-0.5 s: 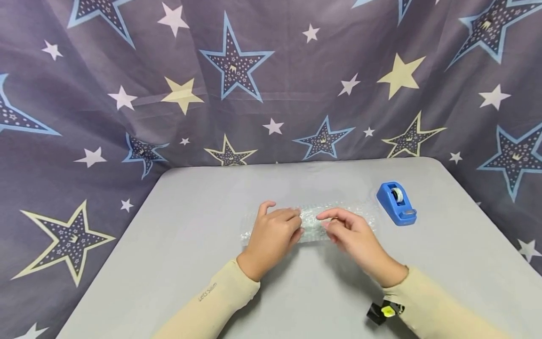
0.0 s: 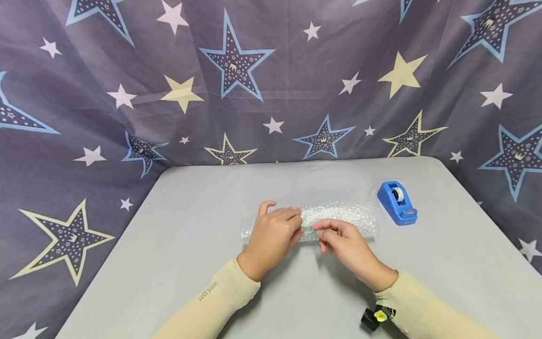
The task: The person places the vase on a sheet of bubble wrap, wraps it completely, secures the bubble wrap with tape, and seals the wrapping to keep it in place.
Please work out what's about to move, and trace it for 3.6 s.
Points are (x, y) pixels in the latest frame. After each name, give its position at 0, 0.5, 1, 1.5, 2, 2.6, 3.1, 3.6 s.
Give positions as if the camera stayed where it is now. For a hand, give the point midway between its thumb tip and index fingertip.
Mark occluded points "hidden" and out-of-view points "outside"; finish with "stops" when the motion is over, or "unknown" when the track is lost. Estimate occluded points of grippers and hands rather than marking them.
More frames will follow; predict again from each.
left hand: (293, 226) (293, 227) (294, 227) (293, 227) (292, 227) (291, 227) (284, 210) (277, 220)
right hand: (309, 230) (308, 229) (308, 229) (311, 235) (312, 248) (304, 228) (306, 250) (311, 240)

